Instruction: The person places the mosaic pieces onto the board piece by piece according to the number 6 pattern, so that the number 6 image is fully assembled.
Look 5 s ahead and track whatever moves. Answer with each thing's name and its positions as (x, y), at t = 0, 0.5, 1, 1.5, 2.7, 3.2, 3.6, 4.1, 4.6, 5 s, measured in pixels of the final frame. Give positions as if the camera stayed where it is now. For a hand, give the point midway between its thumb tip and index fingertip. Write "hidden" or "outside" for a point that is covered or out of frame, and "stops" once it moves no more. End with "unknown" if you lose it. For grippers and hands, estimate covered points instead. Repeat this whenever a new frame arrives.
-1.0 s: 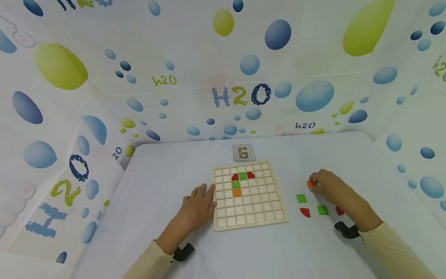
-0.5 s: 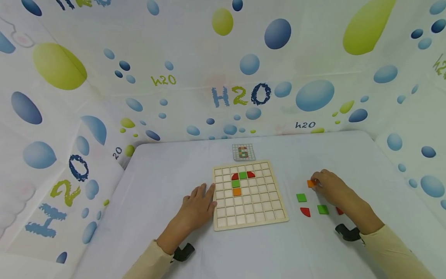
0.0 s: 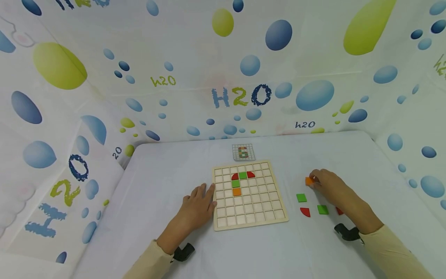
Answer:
orange square tile: (309, 181) (296, 177) (268, 182) (253, 184) (246, 191) stops
right hand: (304, 184) (290, 180) (264, 184) (248, 187) (241, 194) (242, 194) (241, 193) (251, 187) (289, 175) (312, 176)

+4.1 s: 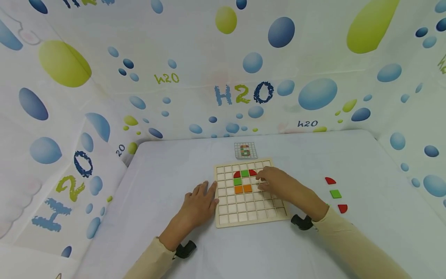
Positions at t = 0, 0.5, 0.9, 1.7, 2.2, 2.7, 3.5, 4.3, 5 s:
red quarter-circle tile: (330, 181) (330, 181) (330, 181) (330, 182) (330, 180) (327, 179) (291, 175) (265, 181) (256, 186)
right hand: (252, 185) (291, 173) (313, 175) (326, 183) (324, 184) (321, 182) (285, 178) (259, 184) (250, 189)

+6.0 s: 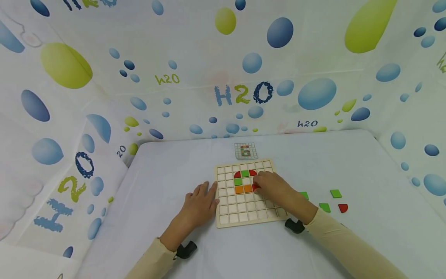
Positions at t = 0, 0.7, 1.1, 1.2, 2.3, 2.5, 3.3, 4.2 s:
green square tile: (304, 195) (304, 195) (304, 195) (304, 195) (304, 196) (304, 195) (303, 195) (285, 187)
right hand: (249, 191) (252, 187) (274, 179) (280, 179) (298, 198) (299, 198) (298, 198) (280, 190)

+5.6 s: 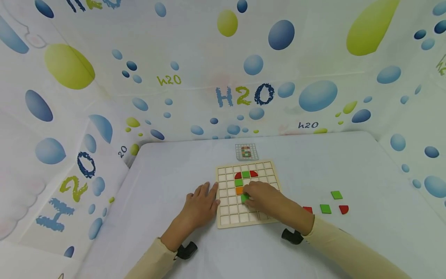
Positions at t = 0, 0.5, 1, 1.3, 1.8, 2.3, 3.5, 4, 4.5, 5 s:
right hand: (240, 201) (239, 201) (238, 200) (237, 200) (237, 201) (236, 201) (238, 204) (238, 204) (241, 202) (249, 198)

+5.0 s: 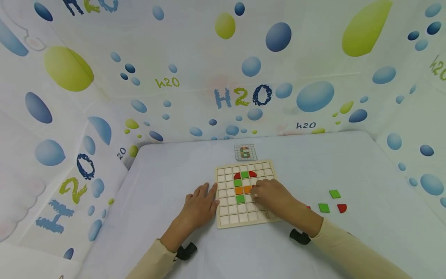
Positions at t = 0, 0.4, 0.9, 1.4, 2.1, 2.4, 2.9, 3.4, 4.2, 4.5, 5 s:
green square tile: (334, 194) (334, 194) (334, 194) (334, 194) (335, 194) (335, 193) (335, 192) (329, 189) (298, 187) (287, 188) (274, 190)
right hand: (248, 198) (269, 183) (303, 178) (326, 187) (330, 195) (330, 195) (331, 195) (324, 191) (294, 189) (283, 190) (269, 191)

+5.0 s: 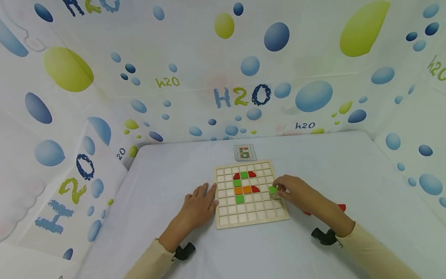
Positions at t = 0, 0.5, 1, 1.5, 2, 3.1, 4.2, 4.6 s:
green square tile: (273, 190) (265, 194) (261, 197) (260, 196) stops
right hand: (269, 191) (261, 195) (256, 198) (255, 199) (253, 199) (255, 196) (302, 191) (322, 197)

